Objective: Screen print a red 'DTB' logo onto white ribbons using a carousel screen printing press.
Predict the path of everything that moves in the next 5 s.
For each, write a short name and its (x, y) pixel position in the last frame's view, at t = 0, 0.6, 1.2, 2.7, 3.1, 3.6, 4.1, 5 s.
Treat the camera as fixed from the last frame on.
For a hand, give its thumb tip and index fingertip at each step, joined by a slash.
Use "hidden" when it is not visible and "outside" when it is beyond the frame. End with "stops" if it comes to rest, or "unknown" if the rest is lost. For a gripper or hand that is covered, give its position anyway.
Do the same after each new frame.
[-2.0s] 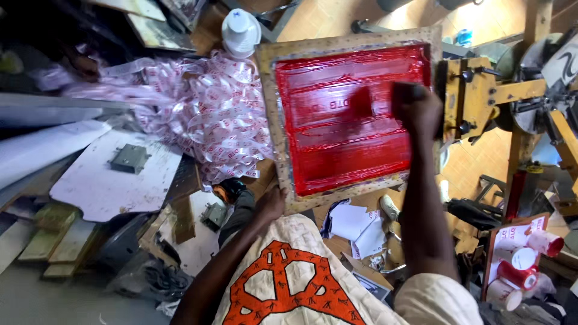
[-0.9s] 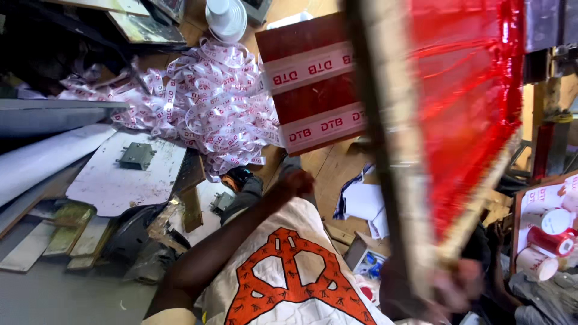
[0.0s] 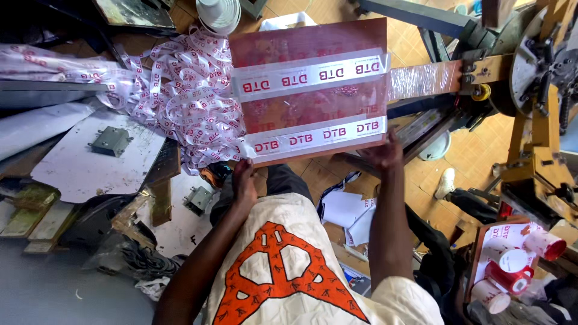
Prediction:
white ribbon with red DTB logos: (316, 138) (327, 163) (264, 143) (317, 140) (317, 145) stops
white ribbon with red DTB logos: (310, 76) (310, 76) (310, 76) (310, 76) (316, 80) (318, 78) (290, 93) (257, 98)
left hand: (253, 158)/(250, 161) (223, 184)/(216, 179) (127, 171)/(125, 174) (285, 170)/(283, 152) (240, 96)/(241, 98) (254, 95)/(250, 98) (198, 121)/(197, 119) (117, 131)/(110, 131)
right hand: (393, 128)/(368, 129) (443, 151)/(445, 147) (394, 121)/(396, 121) (325, 162)/(328, 145) (372, 112)/(370, 106) (355, 111)/(348, 112) (405, 70)/(394, 70) (395, 75)/(403, 74)

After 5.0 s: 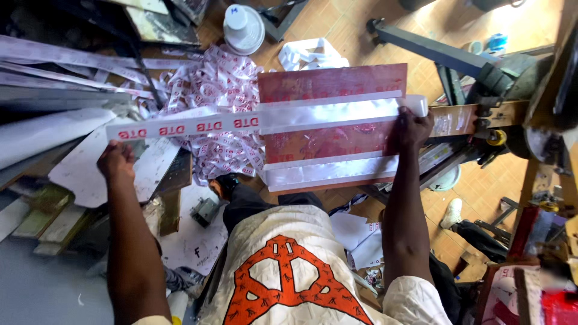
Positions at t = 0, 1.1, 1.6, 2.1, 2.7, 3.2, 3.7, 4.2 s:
wooden printing screen with red ink: hidden hidden (442, 191) outside outside (389, 49) (324, 117) (326, 133)
small ink-covered squeegee: hidden hidden hidden outside outside outside (437, 110) (410, 75)
white ribbon with red DTB logos: (266, 119) (315, 108) (311, 120) stops
yellow printing press carousel: (553, 113) (553, 113) outside outside outside outside outside outside
left hand: (128, 140)/(121, 139) (283, 144)/(287, 116) (239, 225)/(277, 197) (348, 36)/(355, 10) (342, 19)/(333, 12) (219, 205)/(211, 194) (227, 204)/(227, 212) (236, 215)/(236, 212)
right hand: (405, 108)/(413, 107) (309, 124)/(314, 119) (357, 201)/(371, 195) (445, 176)/(450, 163) (430, 123)/(454, 115) (412, 208)/(409, 198) (434, 115)/(449, 101) (423, 73)/(412, 62)

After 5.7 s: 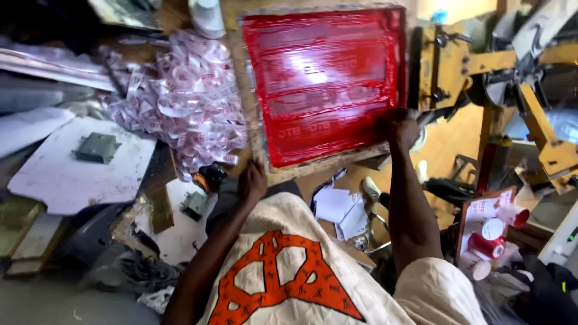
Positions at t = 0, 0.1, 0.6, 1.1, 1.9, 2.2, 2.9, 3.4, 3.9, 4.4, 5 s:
small ink-covered squeegee: (394, 122) (396, 119) (355, 141) (308, 154) (416, 65) (380, 47) (387, 108) (282, 135) (399, 106) (375, 114) (274, 127)
left hand: (258, 159)/(253, 163) (261, 161)/(257, 167) (268, 160)/(263, 168) (271, 157)/(264, 167) (265, 158)/(261, 168) (263, 157)/(260, 165) (259, 168)/(251, 176) (264, 173)/(253, 163) (264, 160)/(257, 168) (264, 162)/(254, 168) (272, 172)/(266, 169)
right hand: (394, 118)/(398, 120) (393, 120)/(401, 123) (362, 133)/(368, 143) (305, 152)/(318, 150) (420, 72)/(425, 62) (383, 58)/(382, 51) (387, 117)/(402, 110) (288, 149)/(292, 143) (389, 117)/(405, 110) (380, 124)/(387, 119) (274, 141)/(288, 132)

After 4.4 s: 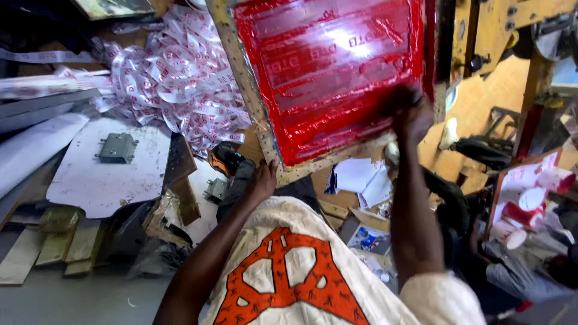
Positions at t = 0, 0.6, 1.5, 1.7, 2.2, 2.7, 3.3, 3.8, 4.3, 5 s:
wooden printing screen with red ink: (332, 72) (343, 70) (346, 69) (346, 68) (343, 67) (343, 69) (343, 65) (336, 78) (343, 68) (341, 74)
small ink-covered squeegee: (399, 99) (290, 128) (317, 76) (304, 124) (446, 25) (420, 17) (272, 64) (425, 26) (323, 57) (323, 59)
left hand: (277, 158)/(268, 163) (286, 169)/(280, 164) (289, 157)/(282, 166) (287, 158)/(281, 167) (276, 156)/(275, 163) (280, 160)/(275, 169) (279, 161)/(275, 170) (278, 163)/(273, 174) (281, 159)/(273, 163) (275, 160)/(278, 174)
right hand: (405, 106)/(413, 99) (285, 140)/(299, 130) (334, 81)/(334, 71) (327, 127)/(316, 119) (451, 38)/(458, 22) (418, 26)/(433, 19) (268, 70)/(284, 69) (429, 27)/(441, 24) (325, 71)/(337, 60) (329, 81)/(331, 67)

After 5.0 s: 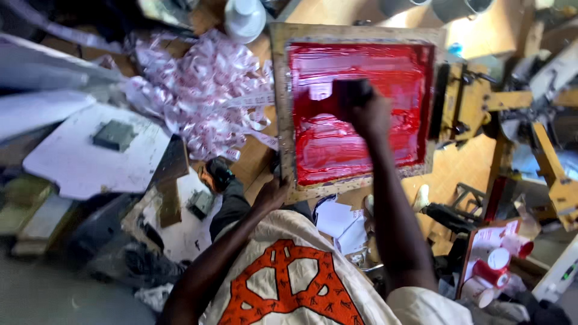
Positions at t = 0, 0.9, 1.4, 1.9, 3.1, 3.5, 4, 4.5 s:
wooden printing screen with red ink: (359, 110) (373, 122) (451, 129) hidden hidden hidden hidden hidden
small ink-covered squeegee: (350, 94) (458, 96) hidden hidden hidden hidden hidden hidden
white ribbon with red DTB logos: (266, 140) (266, 140) (266, 140) (266, 140) (372, 146) (388, 163) (304, 156) (295, 153)
left hand: (289, 174)/(285, 191) (305, 199)/(296, 214) (346, 214)/(353, 231) (302, 167)/(304, 170) (307, 163)/(305, 166) (281, 184)/(276, 179) (161, 181)/(162, 182) (145, 177)/(146, 180)
right hand: (352, 112)/(355, 101) (458, 100)/(463, 95) (380, 296)/(381, 270) unknown

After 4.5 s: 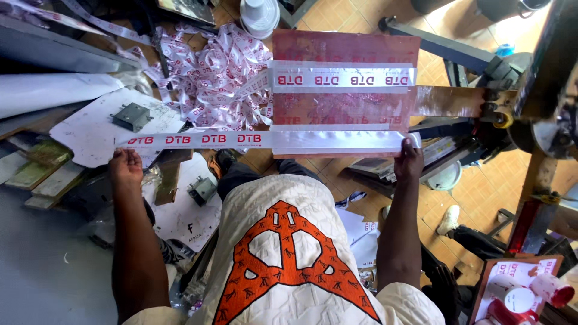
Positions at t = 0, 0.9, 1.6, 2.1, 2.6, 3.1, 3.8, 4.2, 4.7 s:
white ribbon with red DTB logos: (266, 140) (291, 140) (330, 141) stops
white ribbon with red DTB logos: (343, 79) (343, 79) (343, 79) (335, 74) (338, 60) (300, 87) (259, 80) (260, 81) (266, 83)
left hand: (119, 145)/(118, 148) (170, 149)/(149, 134) (254, 106)/(255, 109) (262, 85)/(259, 87) (299, 87)/(284, 70) (163, 107)/(167, 110) (102, 102)/(92, 98) (110, 100)/(104, 99) (119, 101)/(117, 101)
right hand: (408, 138)/(409, 137) (400, 141)/(402, 150) (412, 130)/(413, 128) (371, 105)/(373, 104) (382, 106)/(354, 104) (425, 82)/(426, 82) (405, 86)/(414, 87) (406, 86)/(415, 86) (407, 85)/(421, 85)

